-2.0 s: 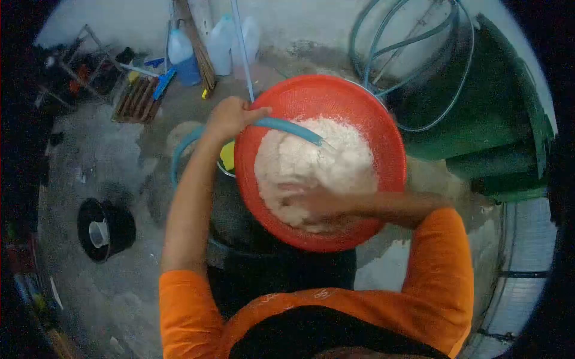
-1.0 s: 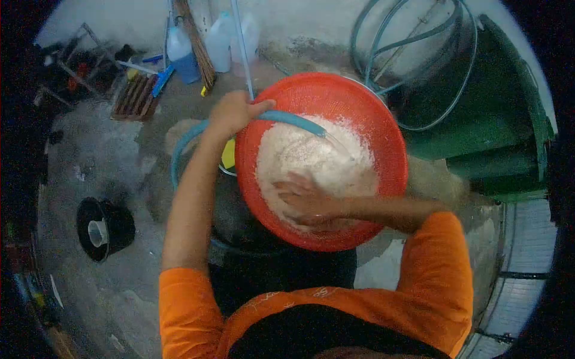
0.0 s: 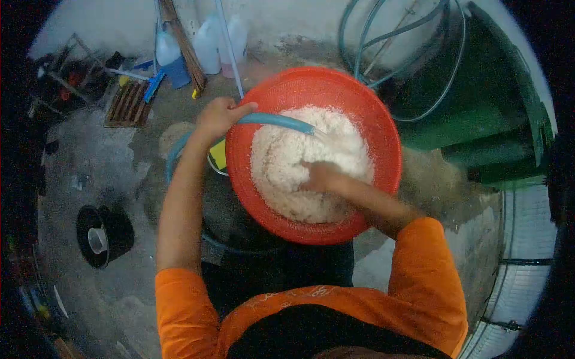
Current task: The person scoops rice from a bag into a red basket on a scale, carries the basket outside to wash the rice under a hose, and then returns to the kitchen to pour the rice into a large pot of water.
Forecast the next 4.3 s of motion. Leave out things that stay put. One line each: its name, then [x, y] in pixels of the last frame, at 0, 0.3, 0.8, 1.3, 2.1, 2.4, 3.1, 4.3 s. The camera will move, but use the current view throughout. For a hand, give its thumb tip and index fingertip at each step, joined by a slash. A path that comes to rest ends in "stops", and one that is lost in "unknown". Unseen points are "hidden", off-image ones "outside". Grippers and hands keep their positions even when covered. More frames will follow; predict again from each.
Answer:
red plastic basket of rice: [314, 155] [314, 152] [317, 149] [315, 150] [312, 155] [311, 156] [310, 157] [303, 167]
left hand: [256, 109]/[232, 121] [258, 101]/[235, 115] [255, 106]/[231, 118] [256, 109]/[231, 116] [257, 107]/[234, 115] [255, 111]/[232, 119] [255, 113]/[235, 115] [253, 107]/[232, 106]
right hand: [299, 187]/[303, 170] [328, 134]/[334, 127] [322, 199]/[311, 172] [304, 185]/[315, 166] [290, 181]/[301, 161] [302, 184]/[304, 158] [287, 204]/[289, 200] [321, 206]/[305, 176]

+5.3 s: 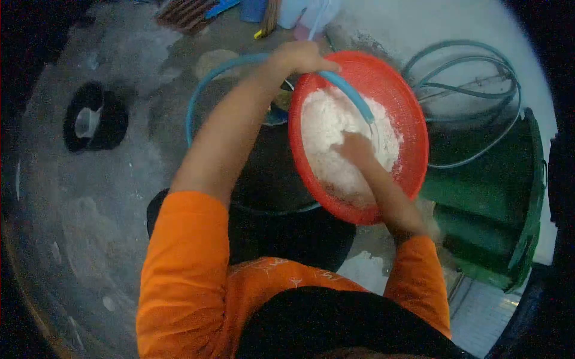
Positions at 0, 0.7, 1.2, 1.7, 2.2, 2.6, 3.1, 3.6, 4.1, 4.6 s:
blue-green water hose: [323, 74] [331, 72] [330, 75] [322, 78] [320, 67] [328, 66] [332, 65] [329, 67] [325, 65] [332, 64]
left hand: [336, 73]/[311, 63] [350, 74]/[319, 66] [345, 73]/[314, 68] [337, 75]/[306, 70] [335, 63]/[304, 61] [344, 60]/[313, 58] [343, 62]/[325, 56] [342, 62]/[314, 59] [338, 61]/[311, 58] [346, 62]/[315, 61]
right hand: [331, 149]/[346, 130] [314, 121]/[315, 106] [346, 136]/[356, 113] [316, 144]/[326, 141] [348, 125]/[354, 122] [316, 118]/[322, 100] [362, 158]/[373, 134] [300, 153]/[307, 119] [334, 128]/[344, 121] [356, 161]/[370, 133]

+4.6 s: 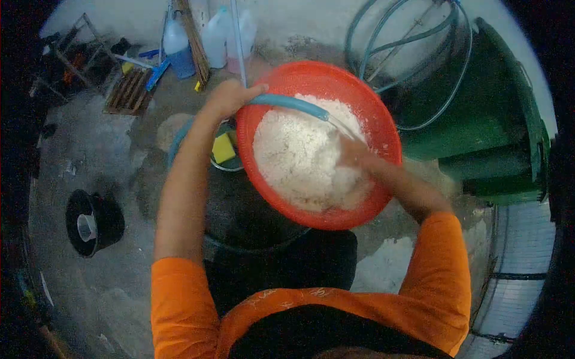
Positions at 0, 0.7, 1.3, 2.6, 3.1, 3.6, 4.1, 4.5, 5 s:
blue-green water hose: [258, 99] [261, 98] [258, 103] [258, 106] [269, 62] [281, 152] [355, 115] [291, 135] [287, 115]
left hand: [267, 90]/[244, 103] [269, 88]/[244, 101] [268, 93]/[252, 98] [265, 94]/[240, 108] [268, 57]/[230, 64] [287, 152]/[243, 140] [367, 132]/[331, 105] [293, 144]/[260, 129] [294, 127]/[259, 112]
right hand: [330, 167]/[331, 133] [296, 113]/[304, 100] [348, 170]/[348, 147] [389, 146]/[387, 141] stops

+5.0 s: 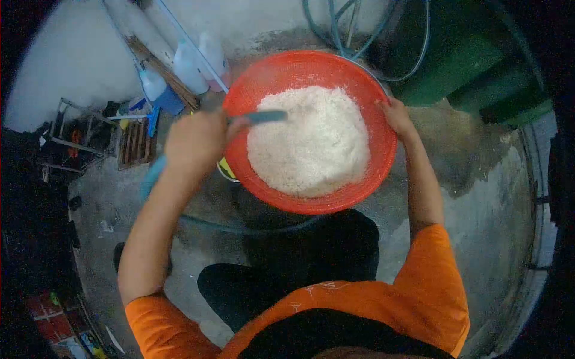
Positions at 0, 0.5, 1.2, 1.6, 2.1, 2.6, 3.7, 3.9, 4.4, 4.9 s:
blue-green water hose: [243, 119] [227, 152] [267, 151] [227, 110] [286, 109] [270, 165] [276, 113] [292, 112] [216, 121] [232, 169]
left hand: [250, 128]/[221, 127] [226, 156]/[197, 161] [267, 155]/[236, 150] [228, 116]/[200, 125] [292, 108]/[258, 110] [279, 166]/[248, 164] [283, 119]/[249, 125] [299, 118]/[264, 118] [206, 127]/[182, 137] [219, 180]/[200, 180]

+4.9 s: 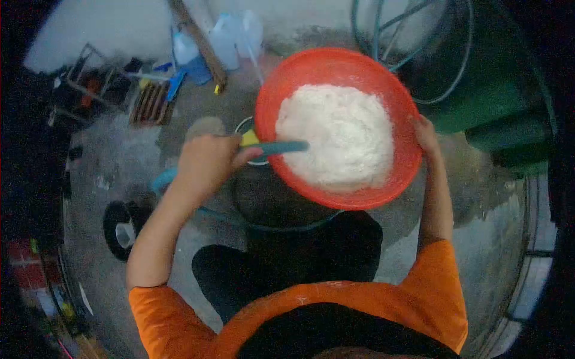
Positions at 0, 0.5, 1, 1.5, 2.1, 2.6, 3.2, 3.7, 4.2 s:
red plastic basket of rice: [339, 129] [346, 126] [347, 130] [336, 122] outside hidden hidden [465, 34] [446, 182]
blue-green water hose: [256, 148] [162, 154] [166, 170] stops
left hand: [257, 153]/[232, 150] [152, 157]/[145, 165] [208, 117]/[212, 115] [246, 114]/[247, 132] outside unknown
right hand: [411, 117]/[408, 116] [411, 116]/[407, 116] [411, 118]/[409, 117] [416, 106]/[413, 119] [473, 1]/[470, 13] unknown

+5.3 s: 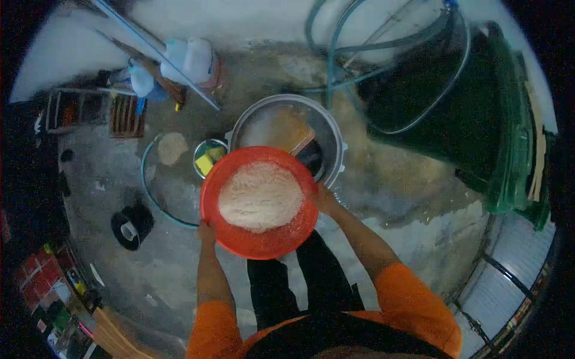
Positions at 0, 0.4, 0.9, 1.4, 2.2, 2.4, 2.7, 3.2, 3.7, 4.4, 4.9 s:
red plastic basket of rice: [260, 202] [260, 205] [263, 207] [259, 207] [224, 262] [235, 263] [252, 298] [244, 262] [257, 223] [229, 280] [254, 289]
left hand: [212, 219]/[207, 218] [212, 220]/[207, 218] [213, 223]/[208, 226] [212, 222]/[210, 225] [142, 272]/[157, 266] [157, 260]/[171, 258] [132, 292]/[155, 287] [77, 248]/[109, 234] [95, 224]/[124, 214] [82, 265]/[105, 253] [110, 276]/[136, 273]
right hand: [305, 189]/[311, 184] [412, 55]/[417, 58] [453, 10]/[456, 11] [370, 102]/[370, 99] [359, 247]/[353, 231] [361, 232]/[359, 219] [406, 249]/[395, 234] [463, 171]/[428, 149] [430, 122]/[406, 116] [480, 185]/[448, 175] [440, 196]/[419, 186]

